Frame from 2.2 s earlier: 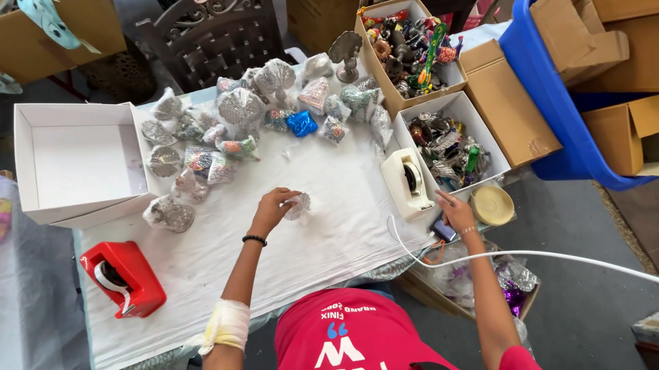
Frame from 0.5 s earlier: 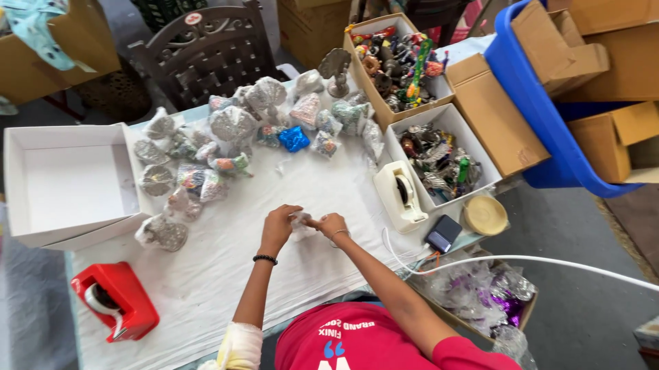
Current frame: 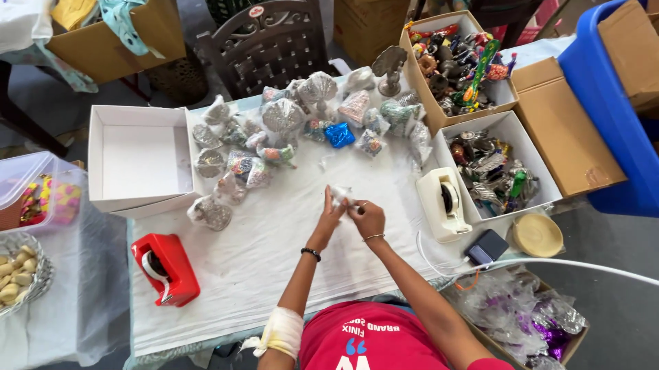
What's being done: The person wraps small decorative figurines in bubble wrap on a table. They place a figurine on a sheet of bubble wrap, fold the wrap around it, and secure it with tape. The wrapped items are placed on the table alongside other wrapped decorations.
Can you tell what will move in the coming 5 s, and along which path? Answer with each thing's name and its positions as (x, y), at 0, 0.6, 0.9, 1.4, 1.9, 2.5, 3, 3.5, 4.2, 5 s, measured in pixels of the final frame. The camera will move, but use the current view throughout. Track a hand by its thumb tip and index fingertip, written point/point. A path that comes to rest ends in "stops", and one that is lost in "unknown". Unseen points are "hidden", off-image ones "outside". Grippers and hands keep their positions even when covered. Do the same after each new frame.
bubble-wrapped silver figurine: (342, 199) (350, 206) (356, 195) (358, 126) (386, 92) (383, 97) (377, 90) stops
left hand: (341, 200)/(322, 186) (346, 197)/(349, 192) (350, 192)/(349, 182) (350, 126)/(349, 115) (379, 88)/(380, 76) (377, 92)/(378, 75) (403, 151)/(406, 138) (375, 216)/(378, 208) (422, 301)/(429, 301) (514, 309)/(520, 293)
right hand: (345, 207)/(350, 205) (363, 206)/(364, 202) (375, 200)/(378, 196) (372, 218)/(385, 197) (373, 214)/(386, 193) (373, 214)/(386, 193) (369, 207)/(382, 188) (425, 312)/(423, 308) (449, 322)/(454, 322) (555, 315)/(556, 312)

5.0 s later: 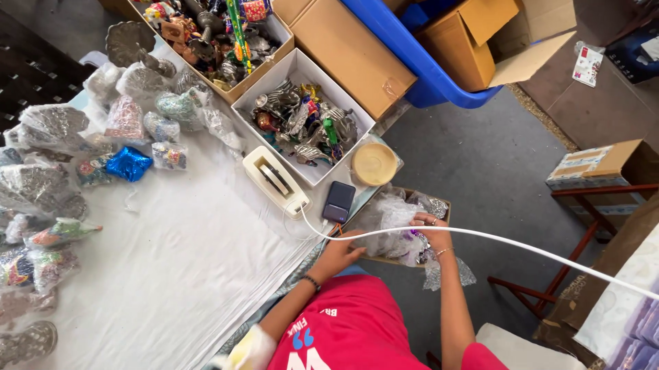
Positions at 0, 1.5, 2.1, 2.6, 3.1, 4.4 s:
clear bubble wrap sheet: (396, 219) (388, 222) (410, 214) (372, 240) (275, 267) (182, 262)
left hand: (365, 252)/(366, 234) (387, 249)/(386, 235) (384, 216)/(387, 216) (339, 238)/(351, 229) (237, 279)/(233, 266) (133, 287)/(101, 291)
right hand: (411, 223)/(412, 218) (461, 245)/(459, 238) (442, 246)/(445, 235) (409, 241)/(420, 228) (425, 245)/(438, 239) (211, 239)/(213, 212)

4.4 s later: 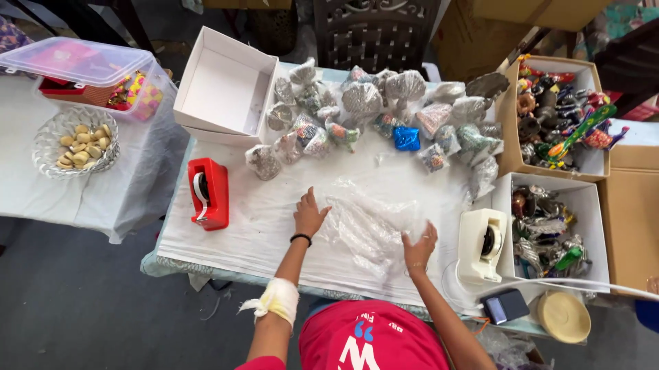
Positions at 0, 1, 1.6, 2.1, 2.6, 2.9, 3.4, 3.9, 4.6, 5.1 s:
clear bubble wrap sheet: (369, 226) (367, 214) (360, 216) (360, 226) (376, 225) (371, 224) (371, 227) (376, 226) (370, 226) (370, 224)
left hand: (331, 207)/(316, 189) (347, 237)/(349, 228) (363, 243)/(355, 246) (355, 249)/(354, 250) (361, 273)/(358, 272) (356, 264)/(354, 263) (354, 254)/(351, 254) (356, 251)/(355, 251) (351, 248)/(352, 247) (350, 250)/(351, 251)
right hand: (399, 234)/(419, 222) (408, 235)/(389, 223) (367, 237)/(369, 214) (333, 235)/(334, 207) (337, 230)/(337, 204) (353, 258)/(349, 235) (358, 252)/(359, 250) (362, 249)/(364, 249) (358, 258)/(361, 259) (356, 267)/(362, 267)

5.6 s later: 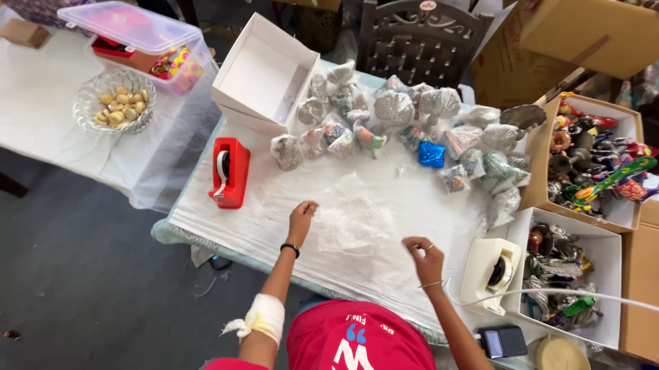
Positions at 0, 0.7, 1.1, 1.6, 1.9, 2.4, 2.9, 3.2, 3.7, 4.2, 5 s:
clear bubble wrap sheet: (353, 219) (351, 228) (348, 219) (353, 220) (349, 218) (349, 218) (347, 218) (364, 223) (358, 236) (358, 236) (368, 234)
left hand: (315, 205)/(318, 208) (300, 227)/(303, 231) (321, 255)/(326, 262) (326, 253)/(330, 261) (328, 255)/(330, 264) (326, 258)/(326, 271) (271, 263)/(280, 260) (217, 298)/(224, 293) (231, 304)/(228, 319) (226, 305)/(228, 297) (273, 287)/(280, 278)
right hand: (405, 243)/(406, 242) (306, 311)/(302, 306) (325, 265)/(319, 249) (326, 266)/(326, 236) (323, 282)/(323, 240) (325, 270)/(322, 242) (324, 266)/(323, 238) (349, 267)/(344, 240) outside/(288, 336) (307, 354)/(309, 303) (356, 239)/(366, 220)

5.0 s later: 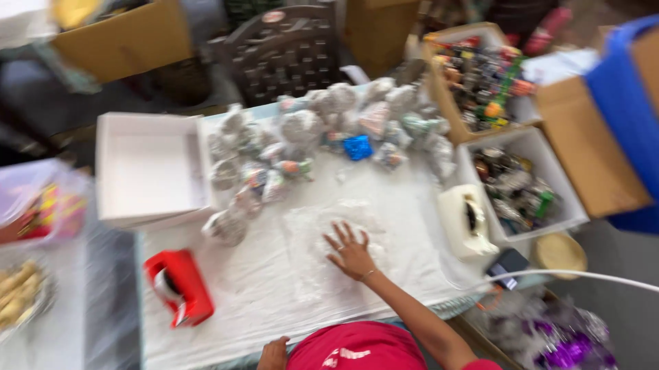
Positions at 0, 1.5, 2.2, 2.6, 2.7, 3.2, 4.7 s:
gold figurine: hidden hidden hidden hidden hidden (481, 108) (327, 230)
left hand: (282, 342)/(283, 330) (354, 253)/(346, 236) (346, 252)/(338, 238) (347, 249)/(339, 235) (346, 253)/(338, 239) (347, 253)/(339, 240) (338, 262)/(317, 245)
right hand: (329, 254)/(326, 232) (472, 173)/(479, 163) (488, 156)/(488, 148) (460, 124)/(457, 120) (460, 121)/(460, 118) (498, 100)/(492, 98) (337, 227)/(332, 222)

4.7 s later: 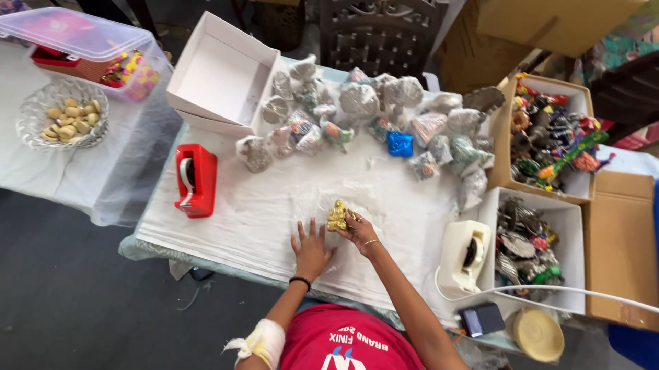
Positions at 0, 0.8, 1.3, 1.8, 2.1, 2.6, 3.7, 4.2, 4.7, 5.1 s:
clear bubble wrap sheet: (338, 224) (334, 227) (321, 227) (325, 234) (338, 227) (333, 227) (331, 217) (333, 222) (321, 225) (322, 226)
left hand: (334, 247)/(323, 223) (312, 222)/(279, 206) (332, 219)/(329, 223) (333, 207)/(330, 204) (325, 236)/(324, 216) (322, 235)/(320, 215) (340, 238)/(335, 216) (339, 234)/(339, 218) (339, 237)/(338, 218) (330, 221)/(332, 206)
right hand: (348, 217)/(346, 212) (367, 229)/(390, 215) (337, 235)/(339, 215) (375, 244)/(378, 231) (328, 240)/(331, 217) (355, 212)/(353, 208) (354, 217)/(362, 215) (361, 229)/(388, 217) (348, 228)/(356, 213) (335, 219)/(334, 224)

